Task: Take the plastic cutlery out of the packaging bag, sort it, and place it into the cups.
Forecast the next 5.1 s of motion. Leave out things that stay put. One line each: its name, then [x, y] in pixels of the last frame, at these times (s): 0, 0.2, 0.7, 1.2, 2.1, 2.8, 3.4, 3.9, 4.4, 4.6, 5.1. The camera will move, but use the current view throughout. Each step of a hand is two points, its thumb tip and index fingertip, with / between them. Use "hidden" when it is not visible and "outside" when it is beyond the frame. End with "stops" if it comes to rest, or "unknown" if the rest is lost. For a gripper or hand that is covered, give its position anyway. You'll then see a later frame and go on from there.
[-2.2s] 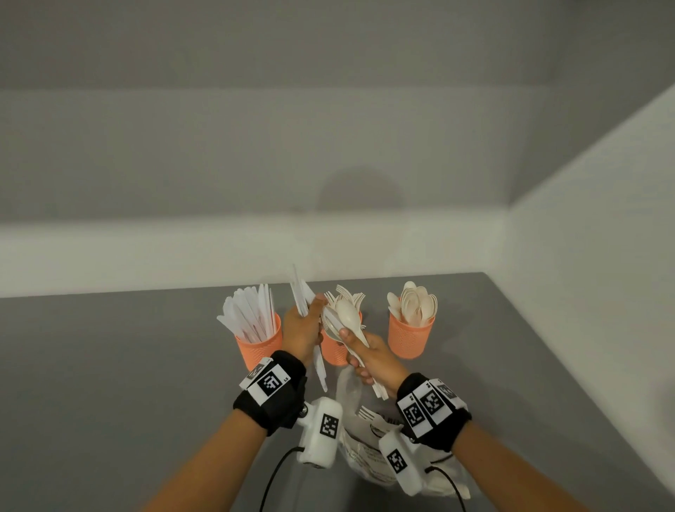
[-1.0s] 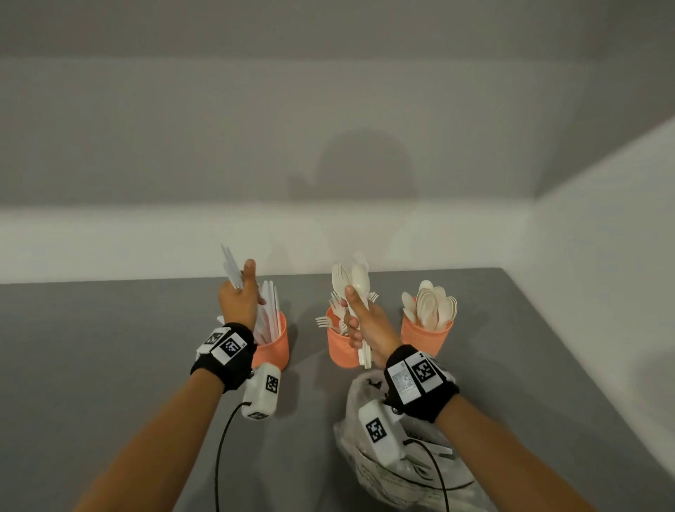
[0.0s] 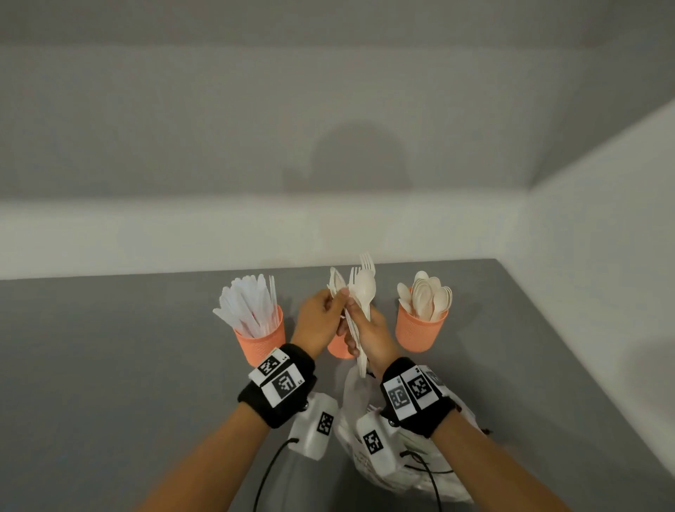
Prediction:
handful of plastic spoons and forks: [359, 308] [371, 318] [369, 331] [367, 340] [346, 321] [335, 327] [361, 337] [361, 334] [390, 316] [407, 277] [473, 259]
small bunch of plastic forks: hidden [335, 308] [327, 306] [324, 331] [294, 321] [294, 328] [283, 326] [324, 302] [359, 279] [375, 259] [320, 255]
left hand: [345, 287]/[345, 309] [325, 289]/[346, 304] [343, 300]/[348, 305] [330, 300]/[349, 312] [324, 293]/[315, 319] [308, 302]/[307, 310] [308, 287]/[303, 311] [342, 295]/[340, 315] [386, 287]/[376, 280] [406, 249]/[396, 254] [319, 218]/[328, 245]
right hand: [349, 295]/[339, 311] [362, 304]/[345, 317] [357, 328]/[355, 343] [357, 315]/[340, 341] [364, 348]/[358, 325] [350, 358]/[345, 336] [349, 316]/[326, 333] [330, 323]/[337, 343] [363, 308]/[365, 313] [382, 269]/[375, 267] [455, 240]/[458, 262]

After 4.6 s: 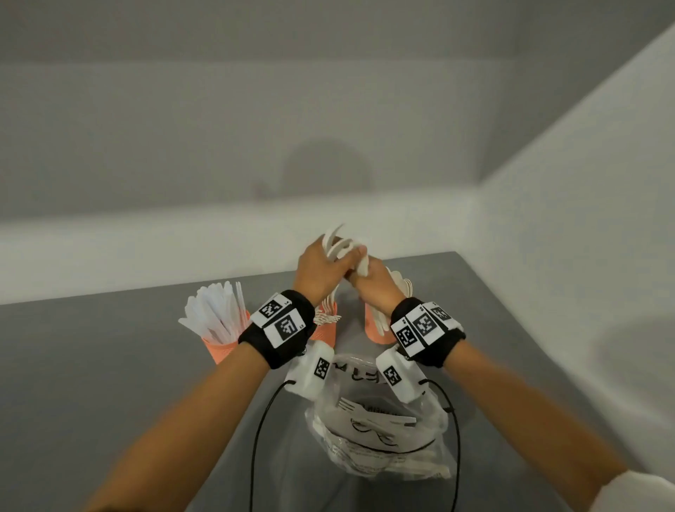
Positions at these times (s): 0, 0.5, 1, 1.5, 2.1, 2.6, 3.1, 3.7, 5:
clear plastic packaging bag: [379, 422] [379, 422] [379, 422] [379, 422] [379, 422] [379, 422] [374, 426] [367, 426] [363, 414]
handful of plastic spoons and forks: [365, 270] [425, 250] [406, 281] hidden hidden hidden hidden hidden hidden
small bunch of plastic forks: [333, 255] [282, 257] [296, 281] hidden hidden hidden hidden hidden hidden
large bunch of plastic forks: hidden hidden hidden hidden hidden hidden hidden [355, 412] [362, 399]
left hand: [360, 244]/[352, 249] [279, 221]/[289, 246] [300, 261]/[304, 266] [307, 274]/[311, 248] [328, 288]/[302, 280] [329, 284]/[327, 274] [339, 391]/[344, 378] [328, 397]/[340, 370] [314, 387]/[324, 362]
right hand: [341, 265]/[335, 263] [408, 234]/[412, 253] [395, 267]/[391, 267] [382, 270]/[379, 270] [368, 285]/[377, 268] [359, 295]/[360, 285] [364, 418]/[373, 408] [362, 430]/[371, 428] [370, 418]/[378, 406]

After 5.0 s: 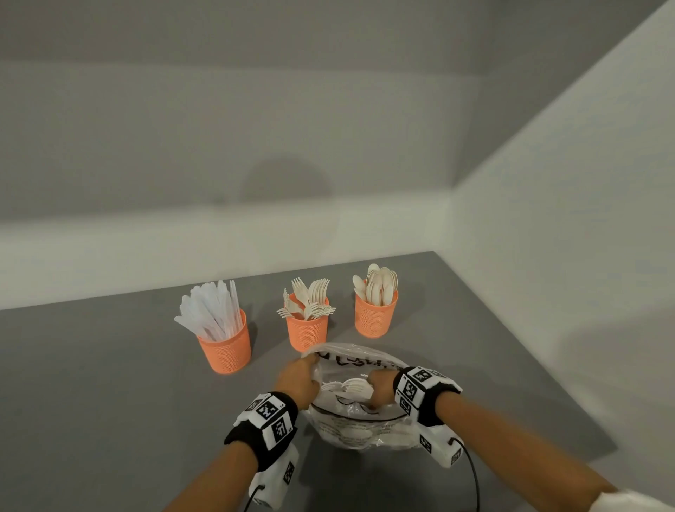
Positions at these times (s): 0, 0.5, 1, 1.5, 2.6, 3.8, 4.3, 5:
large bunch of plastic forks: [356, 389] [354, 388] [352, 390] [367, 335] [300, 308] [317, 319] [311, 315] [308, 318]
white plastic knife: hidden hidden hidden hidden [277, 293] [284, 305] [269, 295] [234, 283]
left hand: [311, 378]/[318, 355] [304, 379]/[313, 358] [310, 377]/[325, 370] [322, 360]/[328, 367] [317, 302]/[310, 299] [265, 287]/[269, 289] [254, 269]/[250, 260] [202, 253]/[205, 249]
right hand: [365, 405]/[371, 395] [352, 407]/[354, 394] [346, 407]/[345, 398] [340, 327]/[352, 338] [288, 322]/[279, 310] [291, 317]/[289, 322] [287, 310]/[282, 326] [285, 314]/[277, 331]

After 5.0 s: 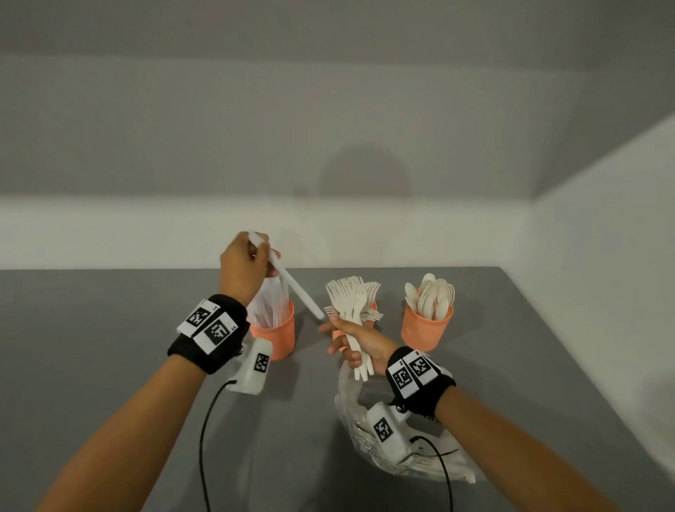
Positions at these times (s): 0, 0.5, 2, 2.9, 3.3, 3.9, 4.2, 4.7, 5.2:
large bunch of plastic forks: [353, 322] [354, 320] [356, 329] [302, 280] [338, 254] [352, 279] [355, 285] [359, 290] [355, 293]
white plastic knife: [286, 276] [269, 289] hidden hidden hidden hidden hidden hidden hidden
handful of mixed plastic cutlery: hidden hidden hidden hidden [389, 418] [394, 407] [389, 411] [386, 409] [391, 403]
left hand: [260, 243]/[264, 239] [263, 291]/[266, 277] [373, 313]/[380, 317] [309, 254]/[310, 263] [350, 228]/[350, 247] [363, 279]/[352, 251] [360, 280]/[360, 266] [360, 286]/[357, 286] [366, 290]/[359, 277]
right hand: [331, 314]/[321, 330] [329, 314]/[335, 336] [325, 353]/[328, 363] [407, 448]/[399, 420] [393, 444]/[396, 427] [405, 428]/[401, 413] [403, 432]/[402, 415] [400, 428]/[399, 413] [401, 425]/[404, 414]

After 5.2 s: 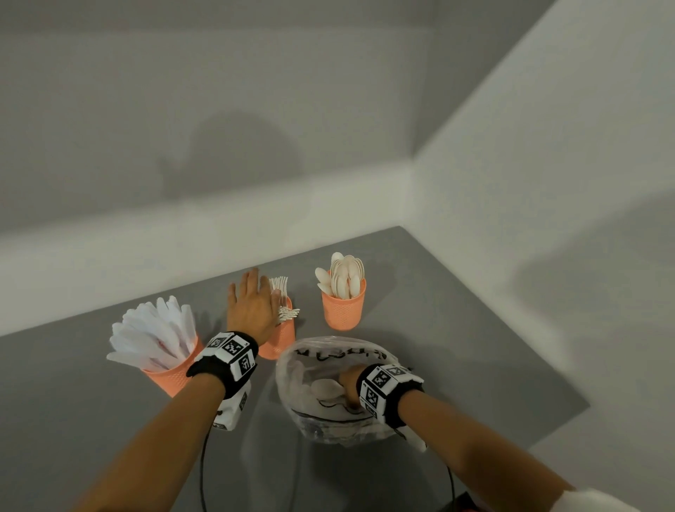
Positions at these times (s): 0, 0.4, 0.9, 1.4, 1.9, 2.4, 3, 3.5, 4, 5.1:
clear plastic packaging bag: [335, 392] [335, 392] [335, 392] [332, 409] [322, 420] [330, 420] [327, 438] stops
handful of mixed plastic cutlery: [331, 390] [326, 390] [331, 392] [318, 406] [320, 379] [313, 337] [254, 306] [245, 323] [237, 348] [261, 348]
left hand: [274, 290]/[265, 277] [295, 300]/[272, 281] [307, 361]/[302, 351] [277, 383]/[281, 367] [261, 386]/[264, 385] [277, 368]/[285, 387] [218, 350]/[263, 358] [236, 320]/[242, 331] [246, 320]/[258, 328] [137, 313]/[158, 305]
right hand: [345, 407]/[347, 395] [340, 414]/[341, 398] [343, 412]/[338, 386] [327, 417]/[321, 411] [311, 399]/[310, 387] [282, 336]/[289, 336] [224, 305]/[234, 304] [229, 331]/[223, 325] [217, 375]/[214, 380] [230, 350]/[238, 360]

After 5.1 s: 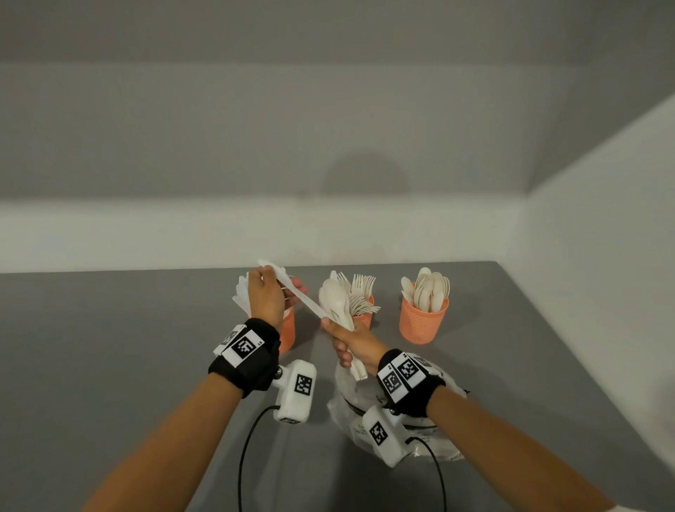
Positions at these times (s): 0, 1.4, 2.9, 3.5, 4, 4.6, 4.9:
handful of mixed plastic cutlery: [344, 325] [344, 330] [339, 320] [340, 303] [343, 329] [357, 320] [362, 320]
white plastic knife: [293, 289] [229, 271] hidden hidden hidden hidden hidden
left hand: [265, 268]/[279, 267] [218, 245]/[229, 254] [346, 289]/[347, 293] [336, 282]/[329, 281] [349, 280]/[332, 291] [325, 286]/[326, 290] [339, 291]/[336, 291]
right hand: [320, 318]/[324, 329] [321, 324]/[337, 338] [313, 329]/[328, 336] [323, 317]/[328, 306] [326, 312]/[327, 331] [351, 301]/[340, 323] [355, 301]/[345, 323]

